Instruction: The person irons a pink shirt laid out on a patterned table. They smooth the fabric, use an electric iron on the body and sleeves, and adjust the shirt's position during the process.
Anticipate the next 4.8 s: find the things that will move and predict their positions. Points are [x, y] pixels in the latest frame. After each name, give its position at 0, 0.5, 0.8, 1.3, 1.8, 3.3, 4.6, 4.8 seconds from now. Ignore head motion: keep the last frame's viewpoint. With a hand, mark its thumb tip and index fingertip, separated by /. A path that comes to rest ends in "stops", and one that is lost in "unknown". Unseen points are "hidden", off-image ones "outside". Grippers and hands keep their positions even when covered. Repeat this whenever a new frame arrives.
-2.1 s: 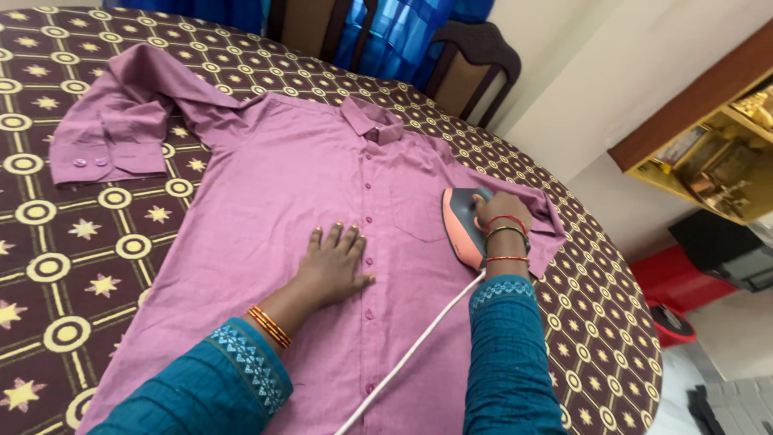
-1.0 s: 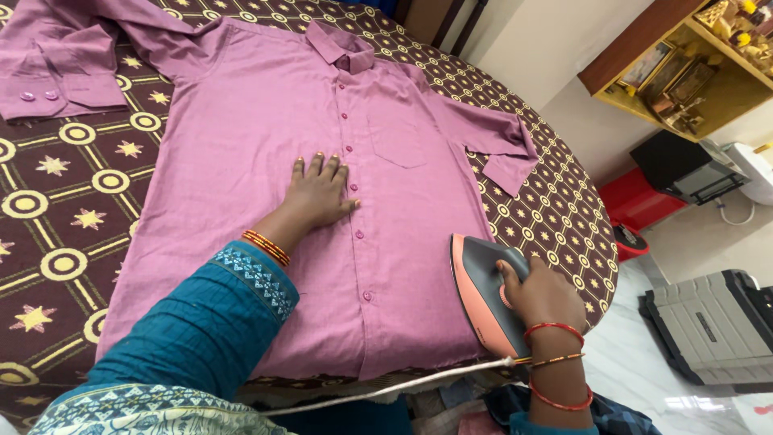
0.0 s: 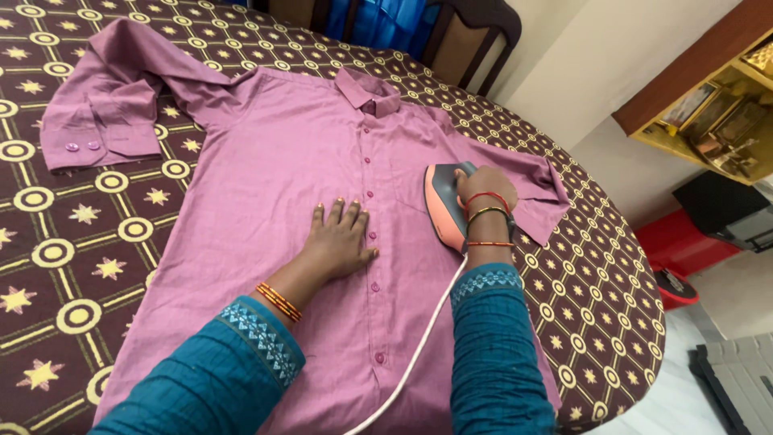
grey and coral electric iron: [454, 203] [415, 206] [419, 239] [445, 341] [462, 396] [494, 265] outside [425, 433]
left hand: [375, 251]/[364, 209] [374, 253]/[363, 210] [373, 253]/[363, 210] [371, 250]/[362, 209] [373, 248]/[364, 207] [370, 254]/[363, 215] [222, 361]/[214, 300] [206, 365]/[198, 304]
right hand: [457, 173]/[477, 186] [415, 178]/[439, 180] [421, 209]/[448, 212] [445, 314]/[482, 315] [466, 372]/[506, 369] [499, 233]/[524, 241] [497, 420]/[473, 336] [449, 412]/[418, 331]

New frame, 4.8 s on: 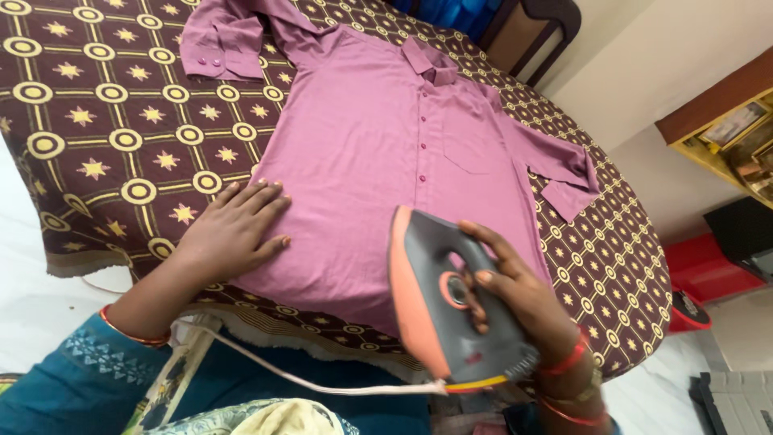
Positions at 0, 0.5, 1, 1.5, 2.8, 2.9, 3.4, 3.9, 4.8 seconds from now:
grey and coral electric iron: [454, 297] [388, 256] [399, 186] [408, 146] [322, 164] [317, 180] [288, 236] [285, 243] [346, 117]
left hand: [286, 237]/[285, 193] [284, 241]/[285, 194] [282, 245]/[283, 196] [286, 244]/[285, 196] [274, 253]/[272, 195] [269, 238]/[263, 179] [203, 179]/[223, 141] [259, 220]/[240, 161] [275, 232]/[263, 185]
right hand: [477, 279]/[460, 230] [406, 243]/[403, 192] [416, 153]/[418, 150] [428, 114]/[425, 116] [329, 131]/[326, 124] [322, 149]/[315, 134] [290, 212]/[276, 162] [284, 217]/[269, 168] [354, 83]/[354, 85]

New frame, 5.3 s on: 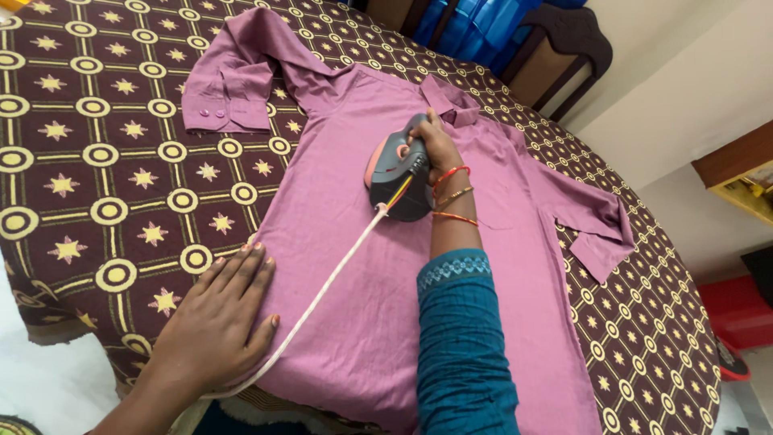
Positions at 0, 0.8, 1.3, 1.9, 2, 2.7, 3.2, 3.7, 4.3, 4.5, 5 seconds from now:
grey and coral electric iron: [400, 169] [415, 247] [402, 327] [253, 377] [228, 352] [59, 132] [60, 163] [143, 206] stops
pink button-up shirt: [417, 236] [417, 236] [417, 236] [417, 236] [417, 236] [417, 236] [417, 236] [417, 236] [417, 230] [420, 232] [421, 288]
left hand: [273, 316]/[265, 256] [271, 309]/[264, 252] [270, 310]/[263, 251] [227, 261]/[234, 266] [184, 263]/[173, 250] [6, 213]/outside [30, 238]/outside [244, 298]/[211, 264] [256, 247]/[233, 225] [278, 265]/[248, 213] [232, 316]/[237, 254]
right hand: [414, 133]/[428, 110] [431, 219]/[439, 177] [420, 304]/[423, 241] [238, 404]/[269, 303] [171, 431]/[209, 317] [14, 244]/outside [77, 309]/[69, 224] [552, 356]/[569, 338] [581, 347]/[588, 348] [583, 347]/[582, 336] [631, 425]/[613, 403]

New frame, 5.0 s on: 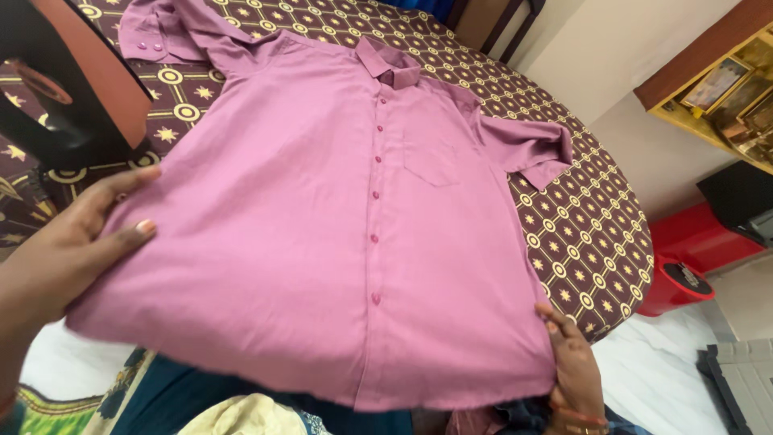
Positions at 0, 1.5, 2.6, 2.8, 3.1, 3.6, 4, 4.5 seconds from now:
pink button-up shirt: [353, 211] [329, 250] [330, 234] [330, 241] [342, 224] [329, 242] [320, 248] [315, 250]
left hand: [157, 228]/[160, 175] [244, 374]/[240, 344] [463, 185]/[467, 161] stops
right hand: [552, 323]/[540, 309] [358, 408]/[377, 389] [547, 222]/[559, 209] [595, 197]/[595, 204] [661, 162]/[676, 158] [578, 213]/[602, 216] [601, 257]/[618, 267] [705, 266]/[710, 273]

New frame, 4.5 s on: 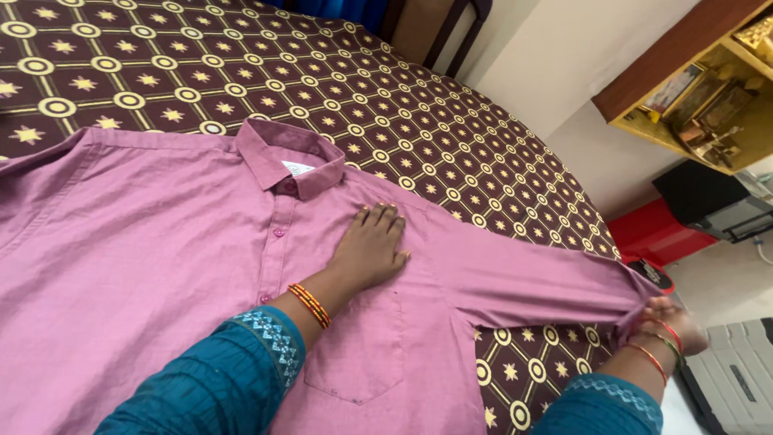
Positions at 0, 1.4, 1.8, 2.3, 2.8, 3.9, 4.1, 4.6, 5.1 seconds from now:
pink button-up shirt: [239, 329] [225, 328] [220, 328] [218, 333] [218, 331] [225, 328] [224, 335] [235, 331] [234, 335]
left hand: [405, 252]/[397, 215] [402, 252]/[395, 213] [401, 255]/[395, 217] [399, 255]/[392, 217] [401, 255]/[395, 217] [399, 254]/[391, 216] [398, 242]/[394, 209] [451, 224]/[446, 214] [455, 215]/[459, 189]
right hand: [683, 299]/[688, 304] outside/[770, 327] [625, 281]/[634, 295] [616, 309]/[630, 324] [649, 318]/[649, 319] [494, 225]/[505, 228] [505, 235]/[517, 233] [529, 331]/[523, 324] [556, 271]/[558, 267]

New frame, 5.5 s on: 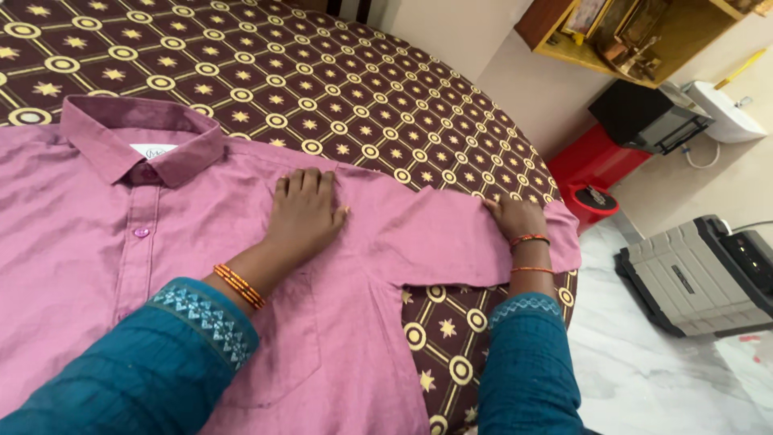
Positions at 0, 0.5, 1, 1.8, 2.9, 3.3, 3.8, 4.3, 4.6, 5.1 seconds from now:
pink button-up shirt: [130, 332] [133, 330] [125, 327] [122, 329] [139, 322] [139, 322] [128, 344] [126, 349] [146, 349] [124, 361]
left hand: [344, 209]/[326, 172] [347, 213]/[324, 175] [345, 211]/[324, 172] [343, 211]/[321, 172] [304, 206]/[304, 171] outside outside outside outside outside
right hand: [486, 200]/[504, 206] [567, 202]/[575, 211] [592, 251]/[592, 267] [595, 239]/[603, 240] [366, 215]/[380, 186] [213, 187]/[232, 161] outside outside outside outside

